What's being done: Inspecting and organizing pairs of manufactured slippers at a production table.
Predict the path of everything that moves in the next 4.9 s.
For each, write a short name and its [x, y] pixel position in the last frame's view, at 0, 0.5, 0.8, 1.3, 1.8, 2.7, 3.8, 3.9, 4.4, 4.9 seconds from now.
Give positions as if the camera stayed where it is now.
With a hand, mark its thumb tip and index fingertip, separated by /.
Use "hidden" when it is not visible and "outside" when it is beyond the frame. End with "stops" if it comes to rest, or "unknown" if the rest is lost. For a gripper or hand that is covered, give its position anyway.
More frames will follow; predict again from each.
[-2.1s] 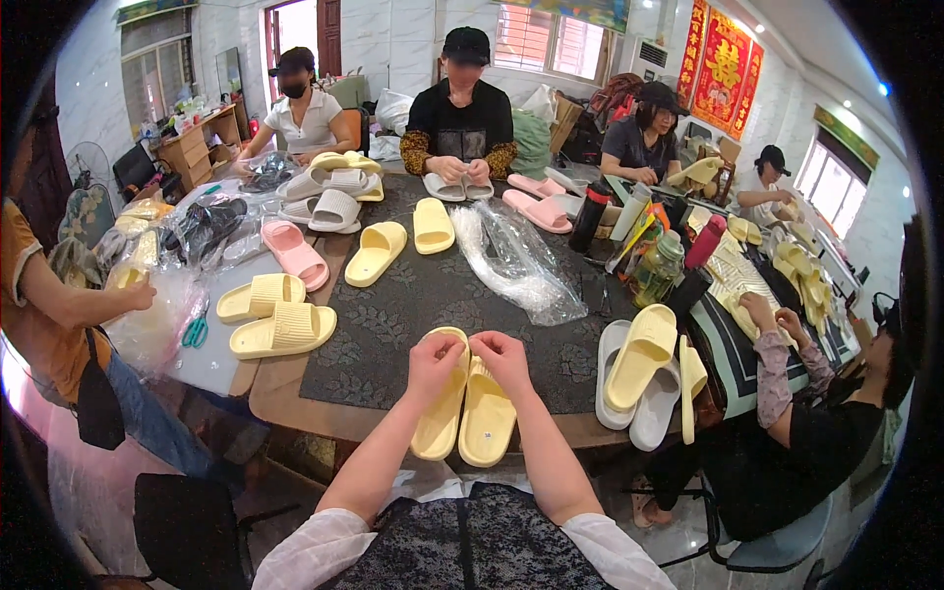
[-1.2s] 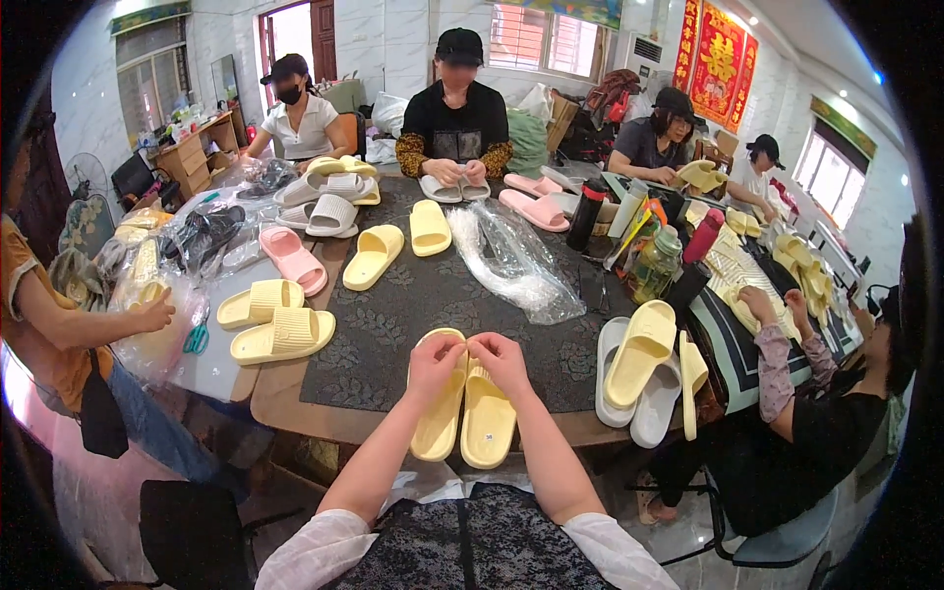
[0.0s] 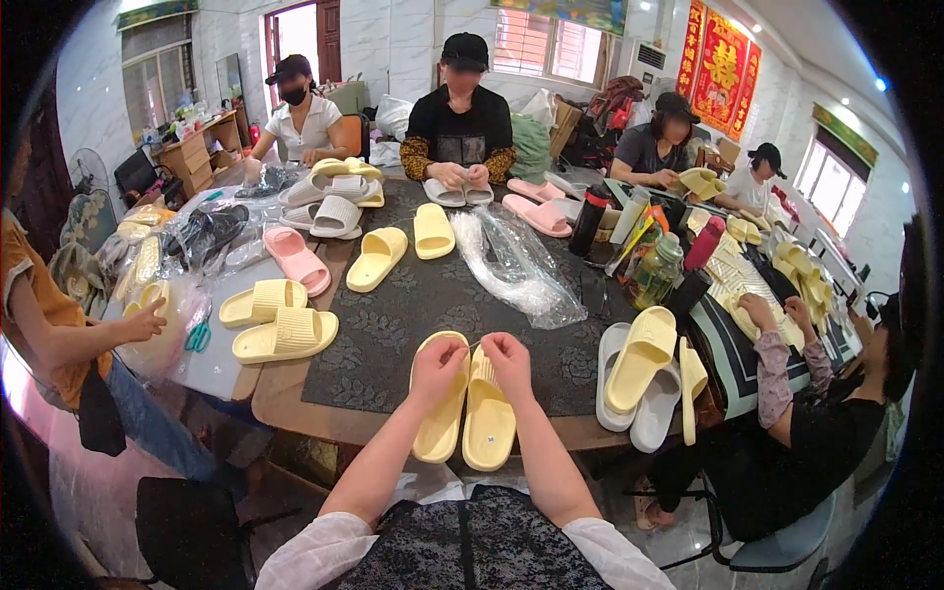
yellow slipper: [440, 404] [440, 404] [440, 404] [440, 404] [440, 404] [440, 404] [437, 406] [433, 401] [435, 398] [483, 396]
yellow slipper: [490, 410] [490, 410] [490, 410] [490, 410] [490, 410] [490, 410] [490, 404] [491, 404] [492, 398] [533, 397]
yellow slipper: [285, 336] [285, 336] [285, 336] [285, 336] [285, 336] [285, 336] [285, 336] [285, 336] [305, 335] [427, 342]
yellow slipper: [264, 302] [264, 302] [264, 302] [264, 302] [264, 302] [264, 302] [264, 302] [264, 302] [264, 302] [330, 346]
left hand: [464, 351]/[463, 349] [465, 352]/[463, 349] [465, 352]/[464, 349] [465, 352]/[463, 350] [466, 352]/[464, 350] [463, 350]/[462, 353] [451, 340]/[456, 339] [429, 328]/[431, 321] [321, 346]/[295, 335] [472, 400]/[464, 364]
right hand: [481, 342]/[480, 343] [481, 342]/[480, 343] [483, 341]/[482, 342] [479, 345]/[478, 346] [477, 345]/[476, 347] [483, 344]/[481, 347] [457, 404]/[474, 407] [454, 406]/[474, 407] [450, 396]/[481, 391] [502, 390]/[524, 389]

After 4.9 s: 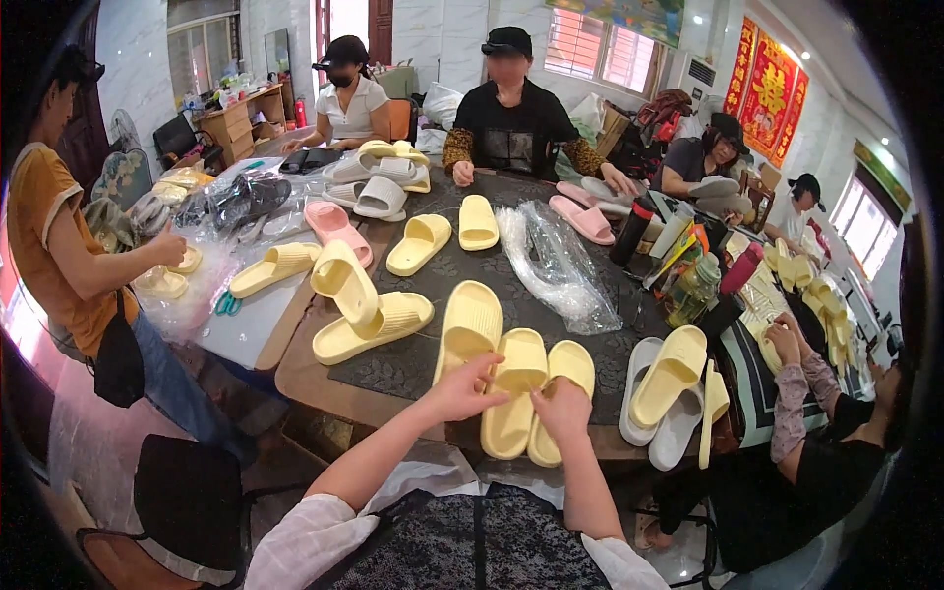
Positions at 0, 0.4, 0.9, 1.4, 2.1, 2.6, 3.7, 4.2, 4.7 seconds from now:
yellow slipper: [513, 394] [549, 404] [704, 375] [708, 374] [704, 386] stops
yellow slipper: [562, 401] [602, 381] [738, 365] [729, 388] stops
yellow slipper: [469, 333] [492, 370] [492, 370] [492, 370] [517, 399] [535, 427] [527, 432] stops
yellow slipper: [373, 326] [378, 329] [398, 338] [438, 367] [462, 397] [483, 417] stops
left hand: [503, 397]/[499, 360] [424, 340]/[415, 321] [433, 358]/[420, 326] [466, 369]/[463, 346] [466, 401]/[467, 364] [487, 413]/[486, 381] [498, 342]/[500, 339] [503, 349]/[504, 349] [506, 353]/[507, 352]
right hand: [532, 391]/[553, 393] [579, 404]/[592, 406] [727, 366]/[730, 373] [710, 374]/[727, 357] [545, 402]/[542, 379] [522, 366]/[522, 359] [523, 354]/[526, 352] [519, 357]/[522, 355] [518, 360]/[521, 358]

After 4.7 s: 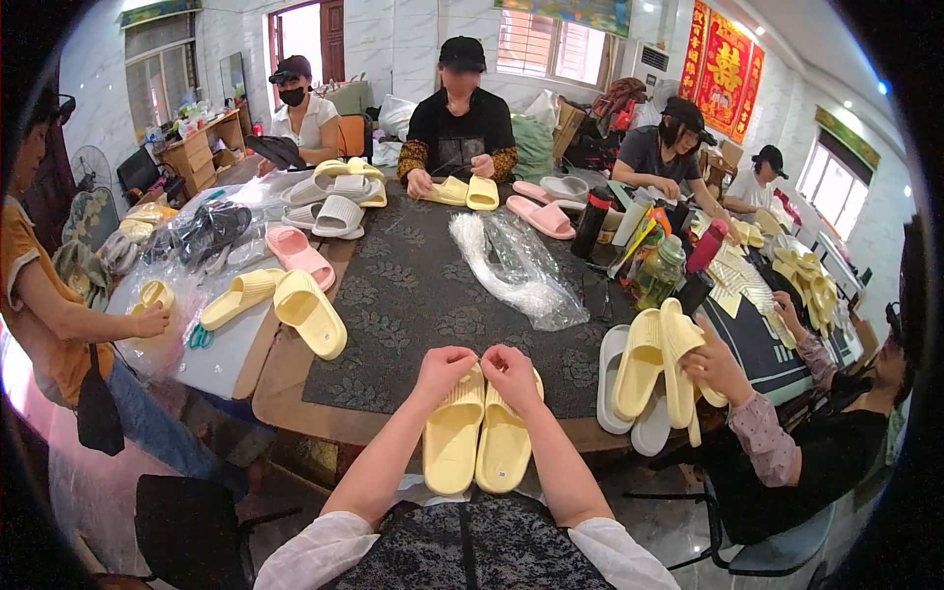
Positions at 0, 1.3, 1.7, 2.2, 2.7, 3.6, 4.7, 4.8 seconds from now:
yellow slipper: [453, 428] [453, 428] [453, 428] [453, 428] [453, 428] [447, 447] [662, 358] [662, 358]
yellow slipper: hidden [296, 315] [296, 315] [296, 315] [296, 315] [459, 398] [426, 368] [426, 368]
yellow slipper: hidden [275, 282] [275, 282] [275, 282] [275, 282] [388, 371] [355, 361] [354, 364]
left hand: [472, 358]/[473, 357] [470, 356]/[472, 355] [472, 357]/[472, 355] [472, 358]/[472, 358] [369, 320]/[358, 310] [464, 389]/[460, 350] [359, 364]/[349, 331] [358, 365]/[349, 333]

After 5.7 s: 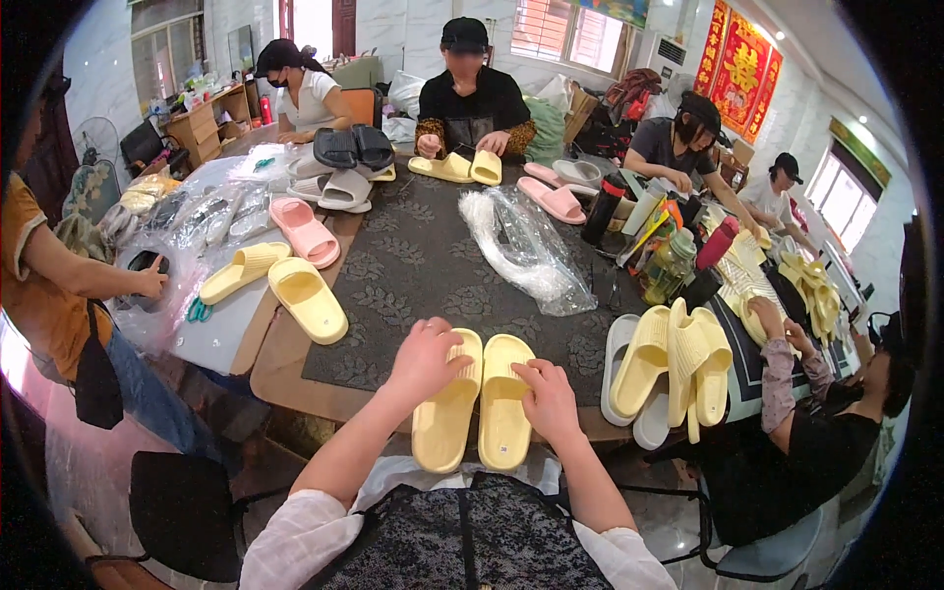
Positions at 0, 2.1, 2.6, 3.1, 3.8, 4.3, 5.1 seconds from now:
left hand: [467, 361]/[457, 346] [478, 331]/[477, 329] [478, 330]/[477, 327] [476, 331]/[478, 333] [477, 335]/[478, 337] [480, 334]/[479, 336] [474, 326]/[474, 325]
right hand: [532, 391]/[519, 368] [486, 334]/[485, 334] stops

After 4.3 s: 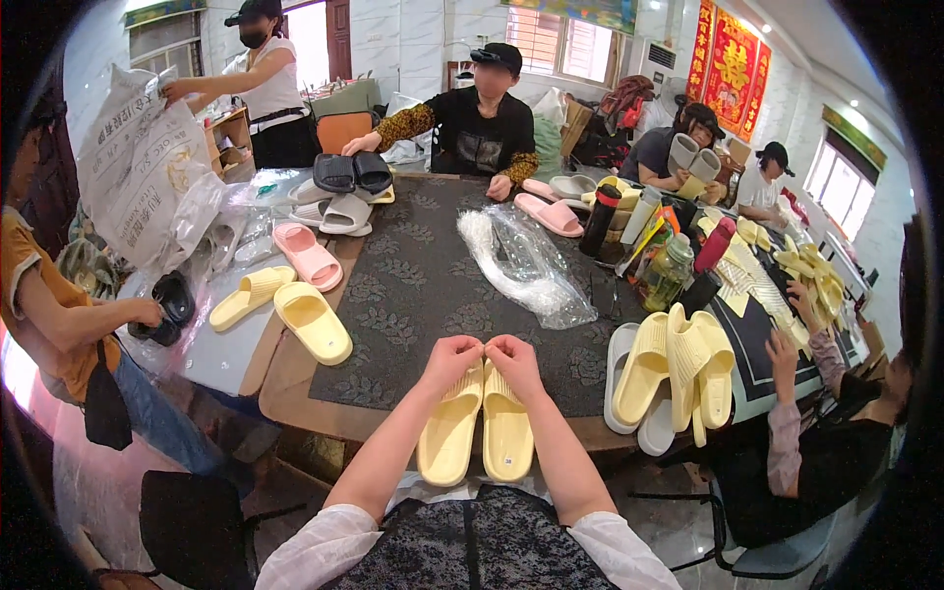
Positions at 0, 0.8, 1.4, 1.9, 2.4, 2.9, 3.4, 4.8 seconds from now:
yellow slipper: [507, 420] [507, 420] [507, 420] [507, 420] [507, 420] [507, 420] [507, 420] [709, 324]
yellow slipper: [450, 420] [450, 420] [450, 420] [450, 420] [450, 420] [450, 420] [450, 420] [671, 345]
yellow slipper: [313, 323] [313, 323] [313, 323] [313, 323] [310, 322] [386, 363] [387, 371] [460, 406]
yellow slipper: [251, 296] [251, 296] [251, 296] [251, 296] [251, 296] [297, 334] [298, 334] [401, 411]
left hand: [482, 349]/[483, 351] [476, 342]/[477, 341] [475, 341]/[475, 341] [447, 326]/[447, 320] [351, 343]/[321, 330] [422, 413]/[393, 385] [346, 347]/[306, 313] [446, 414]/[425, 373]
right hand: [488, 349]/[487, 350] [488, 347]/[489, 348] [490, 346]/[489, 346] [490, 344]/[491, 346] [487, 347]/[487, 348] [501, 339]/[501, 338] [509, 337]/[514, 332] [693, 339]/[706, 346]

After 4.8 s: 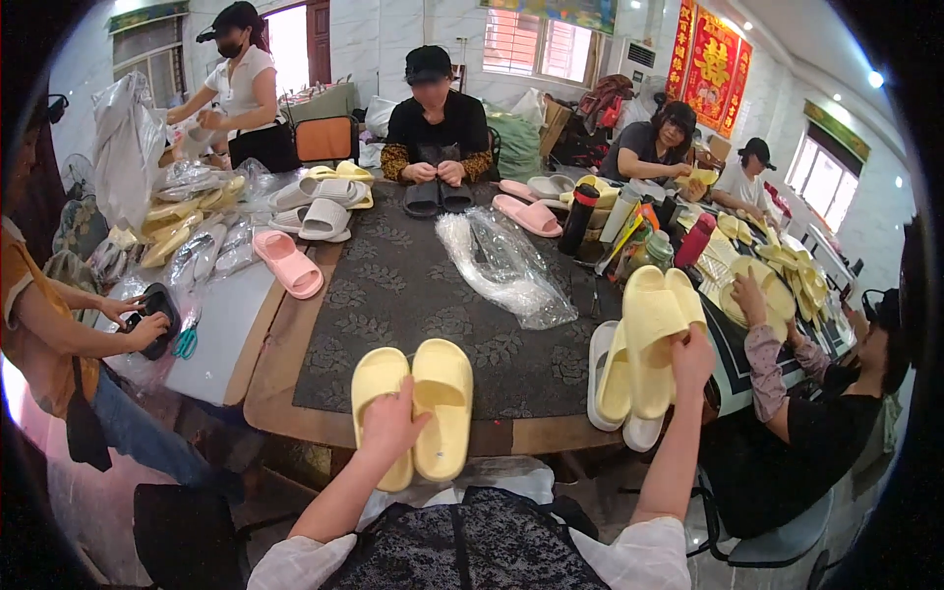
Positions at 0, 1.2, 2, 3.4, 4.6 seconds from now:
yellow slipper: [687, 317] [680, 350] stops
yellow slipper: [441, 409] [470, 419] stops
yellow slipper: [382, 416] [412, 423] stops
left hand: [427, 418]/[405, 378] [433, 347]/[424, 333] [446, 336]/[447, 334] [444, 337]/[444, 336] [450, 342]/[449, 341]
right hand: [673, 333]/[686, 339] [458, 342]/[461, 342] stops

